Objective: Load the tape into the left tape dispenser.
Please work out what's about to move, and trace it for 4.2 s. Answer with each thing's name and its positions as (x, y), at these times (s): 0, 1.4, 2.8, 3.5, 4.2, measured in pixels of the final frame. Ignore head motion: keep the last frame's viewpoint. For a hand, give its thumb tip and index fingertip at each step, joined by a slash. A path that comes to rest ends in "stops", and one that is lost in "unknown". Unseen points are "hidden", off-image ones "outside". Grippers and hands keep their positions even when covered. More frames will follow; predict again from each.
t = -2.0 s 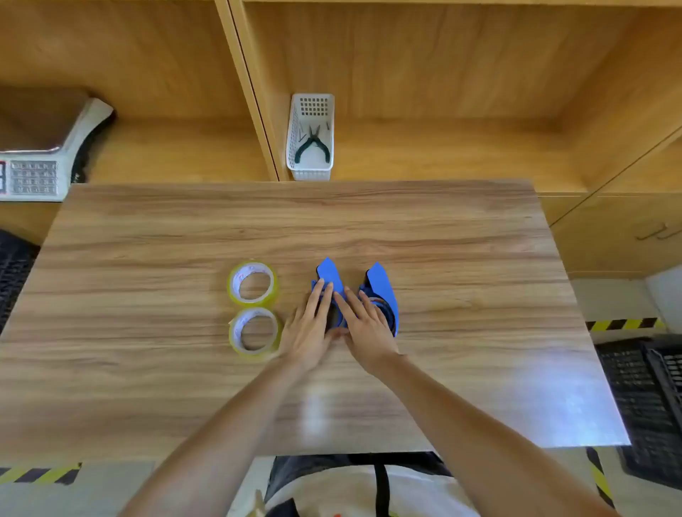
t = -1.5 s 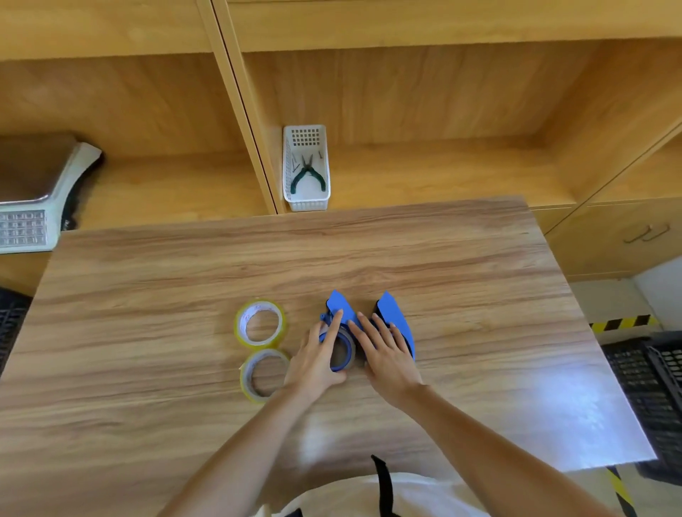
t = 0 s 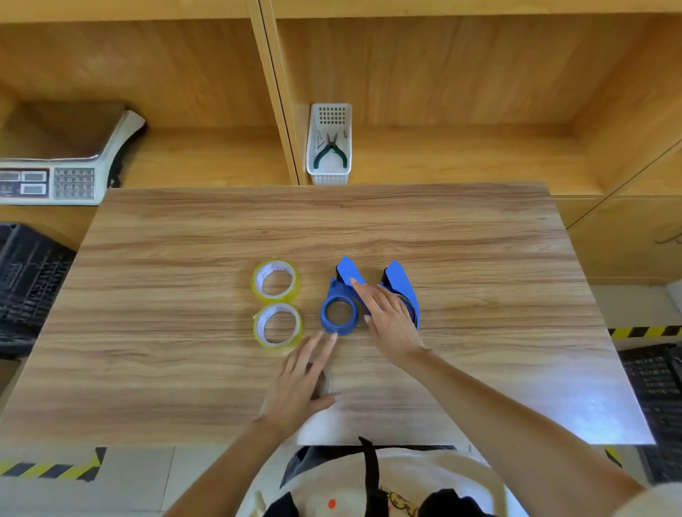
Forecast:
yellowish tape roll: (278, 326) (278, 326) (278, 326) (313, 310) (347, 308)
empty tape core: (403, 310) (408, 308) (306, 380) (306, 372) (306, 372)
left hand: (343, 401)/(331, 337) (405, 329)/(406, 273) (303, 369)/(292, 335) (309, 338)/(317, 328) (341, 333)/(351, 322)
right hand: (374, 316)/(358, 281) (429, 312)/(413, 278) (357, 321)/(342, 322) (379, 310)/(366, 313) (371, 298)/(370, 284)

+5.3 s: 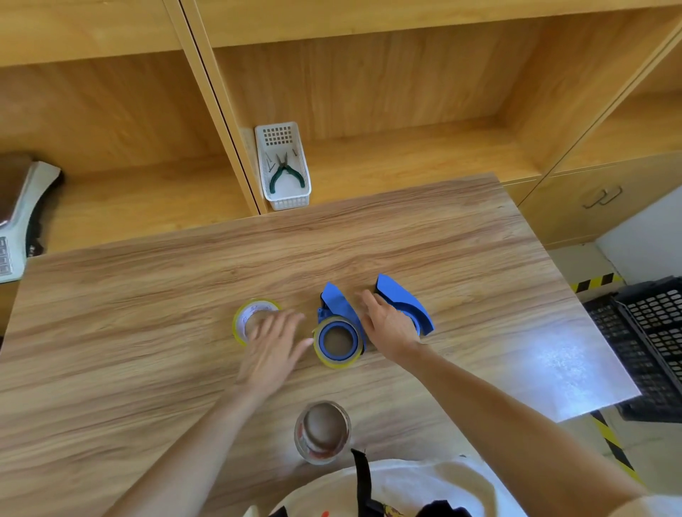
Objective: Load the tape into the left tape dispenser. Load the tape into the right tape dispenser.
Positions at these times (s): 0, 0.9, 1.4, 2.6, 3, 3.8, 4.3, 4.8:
blue tape dispenser: (339, 314) (339, 314) (339, 314) (339, 314) (345, 305) (335, 314) (331, 257) (325, 226)
yellowish tape roll: (338, 341) (338, 341) (338, 341) (338, 341) (333, 336) (336, 340) (323, 289) (323, 257)
yellowish tape roll: (257, 322) (367, 301) (406, 324) (414, 323) (419, 326) (403, 330) stops
left hand: (311, 340)/(301, 320) (374, 333)/(372, 324) (404, 377)/(405, 355) (386, 363)/(403, 343) (387, 324)/(387, 307) (329, 338)/(313, 333) (321, 287)/(324, 287) (329, 236)/(319, 232)
right hand: (363, 311)/(359, 298) (427, 314)/(421, 289) (446, 310)/(437, 292) (427, 308)/(420, 299) (411, 301)/(405, 277) (347, 322)/(352, 291) (331, 280)/(346, 258) (340, 208)/(341, 191)

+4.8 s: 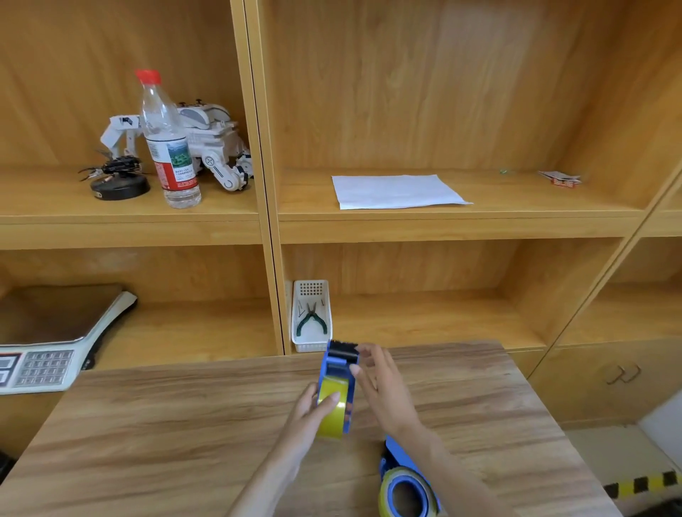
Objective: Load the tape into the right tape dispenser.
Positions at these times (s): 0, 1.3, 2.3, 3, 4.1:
blue tape dispenser: (339, 379) (328, 282) (344, 306) (354, 321) (366, 335)
yellowish tape roll: (335, 406) (327, 320) (349, 341) (347, 354) (353, 368)
left hand: (341, 389)/(334, 383) (337, 285)/(328, 305) (369, 333)/(341, 309) (359, 354)/(360, 332) (369, 373)/(367, 349)
right hand: (353, 365)/(355, 351) (344, 273)/(347, 277) (375, 275)/(369, 281) (374, 272)/(372, 280) (386, 287)/(385, 297)

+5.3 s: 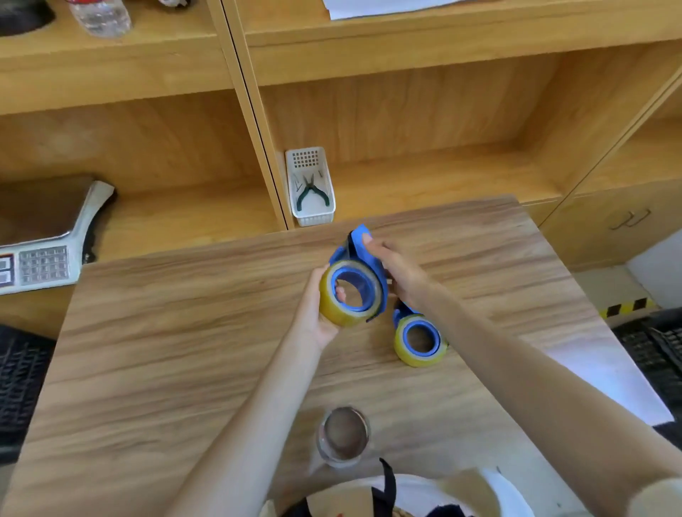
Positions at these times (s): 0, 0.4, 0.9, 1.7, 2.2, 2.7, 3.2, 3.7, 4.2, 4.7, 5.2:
blue tape dispenser: (359, 269) (350, 316) (351, 333) (354, 324) (353, 330) stops
blue tape dispenser: (413, 323) (413, 323) (413, 323) (411, 320) (417, 320) (418, 308) (421, 285) (425, 286) (423, 286) (438, 287) (438, 287)
yellowish tape roll: (351, 292) (345, 340) (347, 360) (347, 357) stops
yellowish tape roll: (420, 340) (420, 340) (420, 340) (416, 343) (424, 341) (425, 330) (429, 314) (434, 317) (434, 320) (449, 320) (449, 322)
left hand: (335, 270)/(332, 277) (322, 313)/(333, 327) (335, 353)/(323, 336) (370, 330)/(372, 324) (419, 326)/(412, 335) (405, 311)/(394, 320) (422, 295)/(439, 308) (422, 284)/(426, 305) (416, 289)/(424, 311) (433, 288)/(428, 310) (432, 289)/(430, 312)
right hand: (362, 239)/(362, 251) (350, 313)/(358, 300) (351, 334)/(358, 313) (416, 311)/(407, 296) (428, 342)/(437, 318) (430, 327)/(429, 316) (429, 309)/(424, 298) (444, 274)/(442, 268) (428, 289)/(422, 285) (433, 285)/(434, 287) (437, 285)/(436, 288)

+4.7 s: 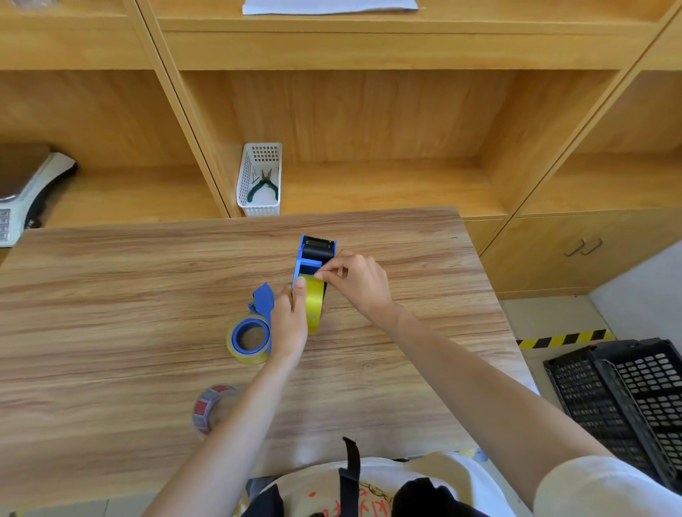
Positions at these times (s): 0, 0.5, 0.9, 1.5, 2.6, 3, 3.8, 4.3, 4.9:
blue tape dispenser: (313, 272) (316, 273) (313, 272) (320, 276) (325, 282) (327, 279) (333, 285) (334, 278) (330, 278)
yellowish tape roll: (312, 303) (315, 305) (313, 305) (326, 305) (324, 311) (324, 309) (325, 313) (324, 307) (314, 302)
left hand: (301, 270)/(312, 296) (304, 272)/(315, 298) (303, 277)/(315, 301) (330, 287)/(306, 281) (326, 284)/(310, 285) (331, 292)/(322, 289) (334, 303)/(336, 299) (333, 303)/(335, 292) (322, 278)/(323, 293)
right hand: (317, 271)/(320, 275) (322, 272)/(324, 276) (322, 271)/(326, 278) (349, 260)/(338, 258) (359, 246)/(345, 240) (350, 238)/(346, 228) (362, 234)/(356, 222) (362, 225)/(363, 226) (355, 270)/(351, 274)

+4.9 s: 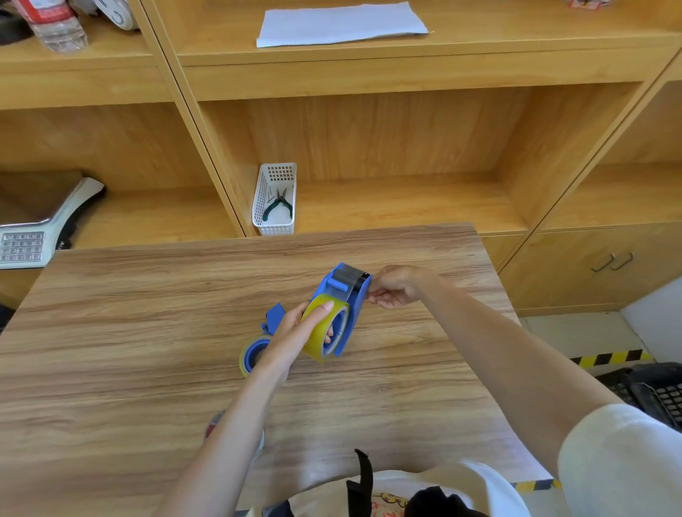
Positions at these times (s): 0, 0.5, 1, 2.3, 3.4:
blue tape dispenser: (341, 302) (339, 303) (342, 310) (334, 332) (332, 336)
yellowish tape roll: (325, 326) (325, 329) (331, 334) (332, 355) (327, 357)
left hand: (332, 302)/(334, 317) (337, 304)/(335, 318) (344, 321)/(342, 323) (315, 352)/(311, 341) (316, 359)/(307, 340)
right hand: (367, 292)/(363, 295) (360, 283)/(346, 280) (334, 295)/(336, 290) (318, 319)/(345, 299) (337, 320)/(339, 324)

